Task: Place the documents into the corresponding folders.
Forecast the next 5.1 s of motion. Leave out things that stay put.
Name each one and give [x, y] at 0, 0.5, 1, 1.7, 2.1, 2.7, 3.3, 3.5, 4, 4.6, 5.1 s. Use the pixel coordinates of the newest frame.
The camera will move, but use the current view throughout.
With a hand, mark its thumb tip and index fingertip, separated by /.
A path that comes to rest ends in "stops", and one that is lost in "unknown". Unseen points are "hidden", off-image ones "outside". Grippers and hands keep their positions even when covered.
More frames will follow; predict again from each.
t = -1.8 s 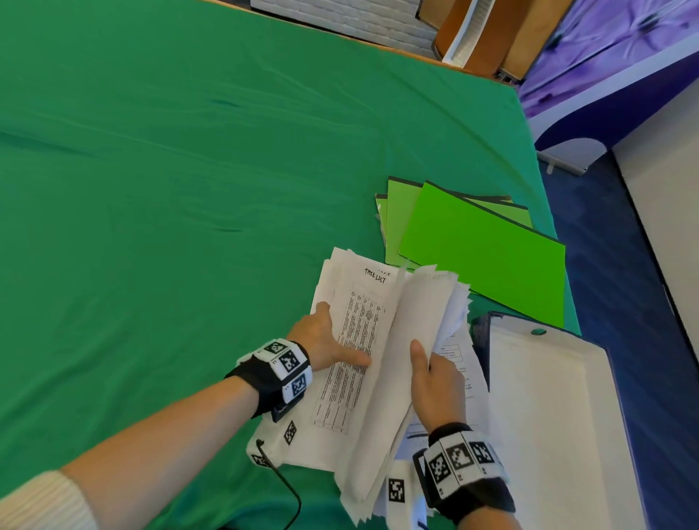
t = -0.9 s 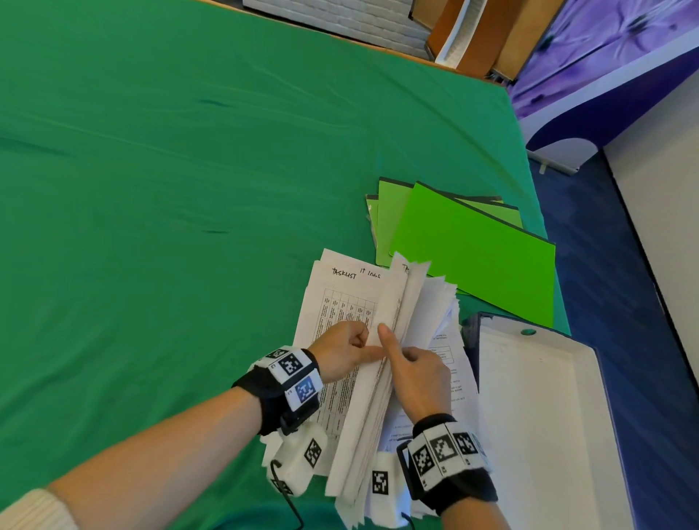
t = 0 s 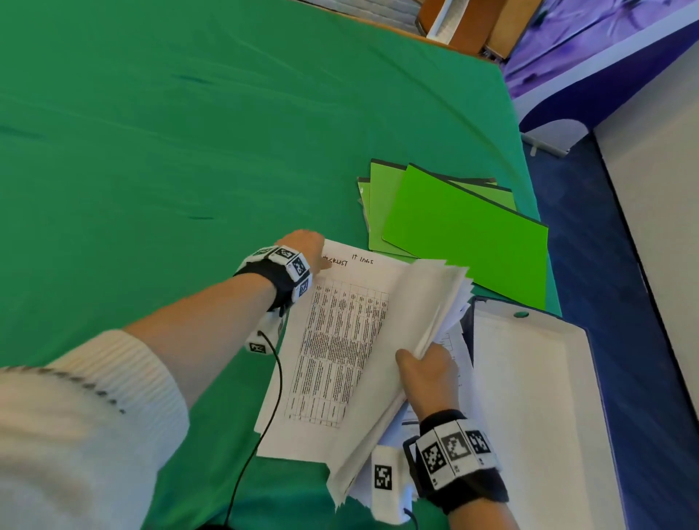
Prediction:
stack of white printed documents: [371, 366] [370, 362] [371, 360] [372, 353] [367, 359] [365, 360] [376, 359] [381, 363] [422, 264] stops
IT logs sheets: hidden hidden hidden hidden hidden hidden hidden [339, 249] [315, 119] [306, 312] [298, 225]
left hand: [330, 262]/[316, 252] [351, 240]/[353, 267] [368, 282]/[354, 274] [374, 275]/[391, 315] [344, 281]/[334, 263] [333, 269]/[331, 265] [327, 329]/[318, 336] [292, 250]/[292, 264] [262, 207]/[262, 215] [292, 289]/[304, 302] [254, 210]/[215, 250]
right hand: [404, 351]/[403, 357] [415, 346]/[406, 359] [398, 339]/[395, 344] [377, 307]/[364, 333] [398, 347]/[390, 347] [402, 352]/[394, 353] [400, 350]/[394, 355] [388, 341]/[387, 353] [408, 281]/[398, 278] [447, 347]/[446, 360] [451, 350]/[468, 342]

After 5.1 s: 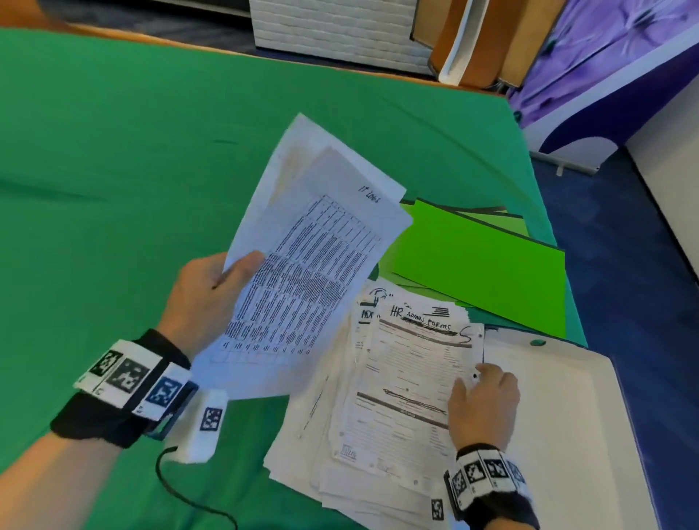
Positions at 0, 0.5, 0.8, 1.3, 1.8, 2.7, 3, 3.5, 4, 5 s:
IT logs sheets: [297, 268] [373, 381] [391, 403] [401, 410] [455, 395] [377, 420] [505, 369] [532, 358] [380, 418] hidden
left hand: [259, 258]/[228, 293] [321, 343]/[317, 370] [317, 353]/[301, 380] [336, 374]/[325, 357] [339, 371]/[322, 353] [317, 352]/[316, 376] [300, 347]/[310, 357] [308, 325]/[320, 328] [358, 369]/[356, 365] unknown
right hand: [459, 380]/[476, 371] [422, 376]/[421, 389] [470, 397]/[474, 407] [489, 400]/[477, 406] [580, 406]/[569, 403] [429, 394]/[430, 385] [573, 383]/[582, 375] [598, 385]/[603, 374] [432, 387]/[438, 378] unknown

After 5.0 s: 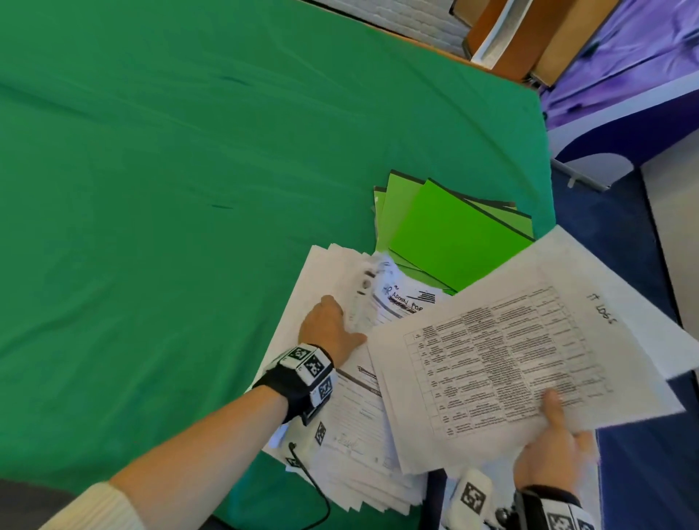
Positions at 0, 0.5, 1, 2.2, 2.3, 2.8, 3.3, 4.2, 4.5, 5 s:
stack of white printed documents: hidden hidden hidden [345, 370] [343, 371] [368, 325] [374, 250] [342, 271] [353, 318] [348, 311]

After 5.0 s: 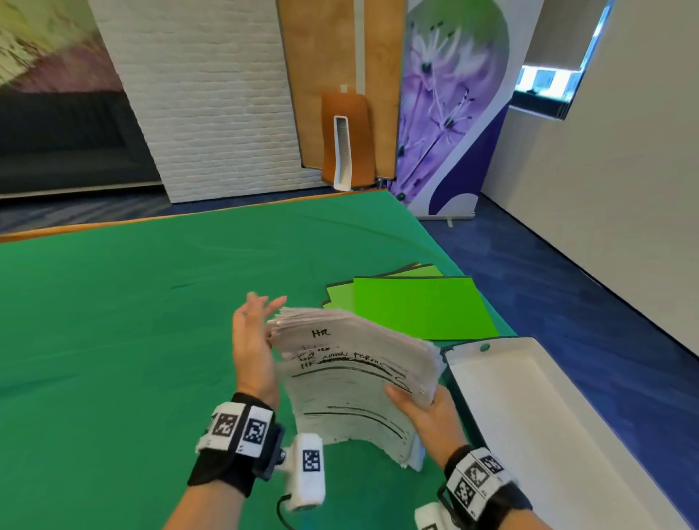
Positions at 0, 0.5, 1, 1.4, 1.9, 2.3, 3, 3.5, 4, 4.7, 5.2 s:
stack of white printed documents: [355, 377] [358, 354] [366, 374] [367, 357] [358, 362] [360, 361] [373, 352] [378, 398] [375, 445] [372, 439] [377, 439]
left hand: [251, 294]/[272, 299] [269, 344]/[298, 333] [310, 382]/[305, 371] [339, 344]/[313, 331] [340, 348]/[325, 336] [337, 345]/[323, 335] [346, 351]/[321, 337] [329, 367]/[324, 361] [330, 439]/[321, 442] [354, 403]/[360, 430] [345, 439]/[336, 447]
right hand: [388, 392]/[388, 377] [385, 359]/[390, 357] [390, 381]/[394, 372] [385, 360]/[411, 338] [405, 338]/[418, 302] [404, 368]/[443, 311] [393, 381]/[400, 364] [413, 374]/[419, 361] [407, 459]/[431, 430] [356, 462]/[373, 447] [364, 467]/[374, 463]

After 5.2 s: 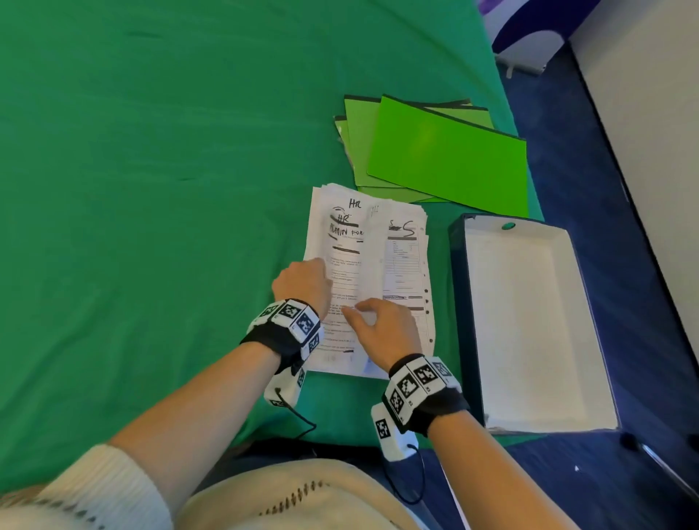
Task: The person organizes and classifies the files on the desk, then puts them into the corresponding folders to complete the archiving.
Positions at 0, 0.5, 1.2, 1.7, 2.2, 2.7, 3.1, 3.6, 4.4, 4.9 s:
stack of white printed documents: [366, 284] [363, 284] [368, 285] [366, 285] [364, 287] [367, 289] [362, 290] [368, 289] [352, 313] [352, 313]
HR admin forms bundle: hidden hidden hidden hidden hidden hidden hidden hidden [394, 276] [442, 174]
left hand: [331, 275]/[319, 281] [325, 268]/[311, 259] [380, 279]/[384, 273] [336, 231]/[335, 212] [353, 208]/[334, 216] [374, 183]/[357, 207] [365, 215]/[341, 215] [385, 243]/[380, 258] [370, 271]/[367, 268] [404, 202]/[391, 175]
right hand: [346, 307]/[356, 305] [389, 296]/[390, 308] [389, 261]/[380, 285] [418, 288]/[433, 264] [398, 295]/[399, 286] [347, 265]/[376, 283] [415, 271]/[413, 279] [400, 266]/[398, 282] [413, 292]/[429, 261] [461, 215]/[475, 193]

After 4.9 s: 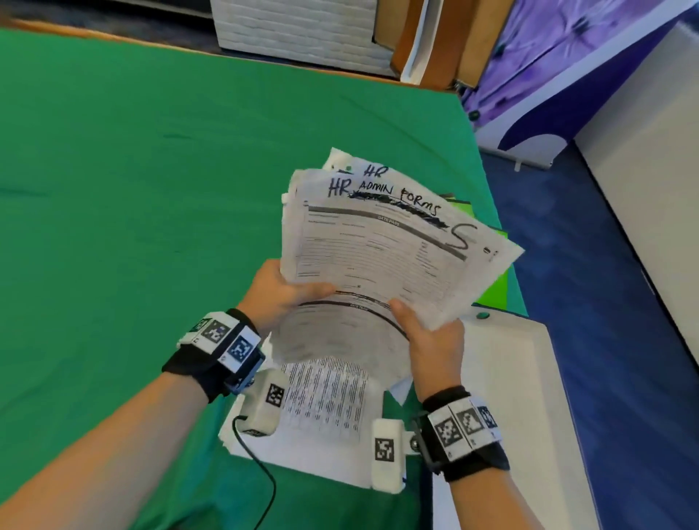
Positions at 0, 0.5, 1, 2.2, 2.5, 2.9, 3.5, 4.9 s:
HR admin forms bundle: [377, 268] [379, 274] [469, 313] [498, 322] [473, 345] [472, 355] [461, 347] [406, 263]
bright green folder: [489, 279] [489, 279] [416, 220] [359, 185] [303, 281] [307, 285] [320, 273] [325, 302]
left hand: [336, 292]/[331, 265] [351, 285]/[343, 252] [376, 260]/[346, 252] [299, 218]/[280, 233] [261, 313]/[243, 342] [304, 348]/[289, 289] [298, 295]/[284, 302] [297, 345]/[308, 328]
right hand: [395, 307]/[410, 287] [416, 284]/[418, 286] [503, 324]/[511, 325] [524, 350]/[533, 348] [503, 372]/[517, 365] [506, 378]/[521, 369] [487, 368]/[497, 359] [358, 307]/[377, 298]

